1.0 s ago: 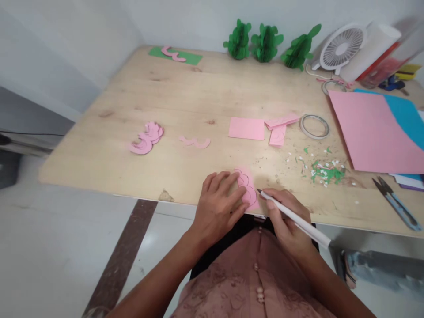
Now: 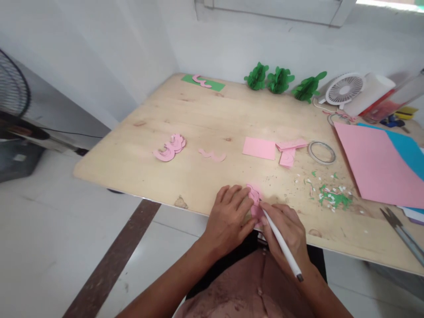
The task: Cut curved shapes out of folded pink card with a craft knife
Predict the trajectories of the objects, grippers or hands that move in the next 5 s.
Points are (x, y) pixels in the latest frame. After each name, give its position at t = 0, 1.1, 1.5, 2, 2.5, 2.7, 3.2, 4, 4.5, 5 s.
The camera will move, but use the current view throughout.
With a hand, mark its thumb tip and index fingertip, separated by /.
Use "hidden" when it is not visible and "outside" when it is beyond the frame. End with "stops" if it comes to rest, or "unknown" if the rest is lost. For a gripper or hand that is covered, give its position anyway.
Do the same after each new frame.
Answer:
white pen-shaped craft knife: (282, 242) (278, 241) (279, 242) (279, 242) (279, 242) (279, 242) (279, 242) (285, 236) (286, 206) (284, 204)
left hand: (254, 218)/(255, 203) (243, 224)/(253, 206) (239, 227)/(252, 206) stops
right hand: (266, 219)/(259, 206) (265, 218)/(257, 204) (265, 218)/(257, 205) (264, 217)/(257, 205) (264, 217)/(259, 206) (264, 218)/(258, 206) (265, 218)/(258, 205) (267, 217)/(259, 204) (261, 200)/(259, 199) (260, 199)/(258, 200)

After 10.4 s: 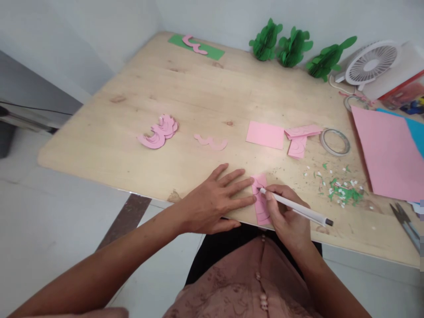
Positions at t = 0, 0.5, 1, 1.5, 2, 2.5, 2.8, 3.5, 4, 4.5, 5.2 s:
white pen-shaped craft knife: (295, 206) (290, 204) (287, 202) (305, 224) (291, 246) stops
right hand: (268, 194)/(264, 193) (266, 193)/(261, 192) (263, 193)/(257, 190) (276, 206)/(269, 199) (272, 218)/(264, 206) (272, 218)/(265, 208) stops

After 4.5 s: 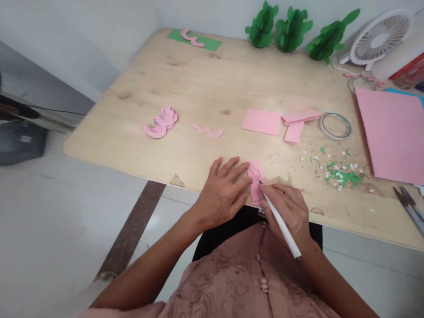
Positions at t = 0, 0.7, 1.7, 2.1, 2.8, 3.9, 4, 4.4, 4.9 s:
white pen-shaped craft knife: (281, 223) (281, 223) (290, 206) (287, 203) (287, 203) (291, 204) (291, 204) (294, 206) (295, 208)
right hand: (264, 199)/(257, 187) (265, 199)/(258, 189) (265, 193)/(259, 191) (262, 191)/(257, 191) (262, 191)/(258, 192) (266, 192)/(263, 192) stops

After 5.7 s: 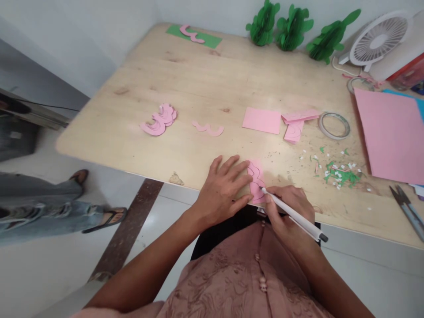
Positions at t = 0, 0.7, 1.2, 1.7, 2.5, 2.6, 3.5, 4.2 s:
white pen-shaped craft knife: (293, 213) (292, 215) (293, 215) (293, 214) (292, 209) (292, 208) (293, 206) (307, 207)

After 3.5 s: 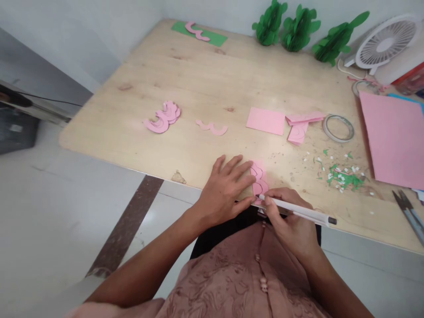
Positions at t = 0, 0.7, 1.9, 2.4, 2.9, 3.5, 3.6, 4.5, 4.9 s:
white pen-shaped craft knife: (296, 208) (311, 210) (286, 222) (285, 221) (302, 229) (321, 228) (320, 226) (313, 224) (312, 223)
folded pink card: (260, 182) (261, 183) (262, 183) (260, 183) (265, 183) (264, 184) (264, 180) (242, 154) (230, 147)
wavy pink paper template: (258, 181) (259, 181) (259, 180) (258, 180) (265, 189) (284, 189) stops
left hand: (255, 197)/(254, 184) (254, 198)/(254, 184) (253, 189)/(256, 181) (251, 179)/(253, 180) (255, 192)/(258, 197) (262, 203)/(263, 196) (262, 199)/(263, 195) (220, 159)/(224, 162) (210, 158)/(214, 161)
right hand: (269, 198)/(265, 201) (277, 195)/(273, 194) (274, 201)/(273, 186) (275, 201)/(273, 187) (279, 204)/(279, 191) (297, 196)/(300, 187) (297, 195)/(299, 186) (297, 196)/(298, 186) (300, 199)/(298, 187)

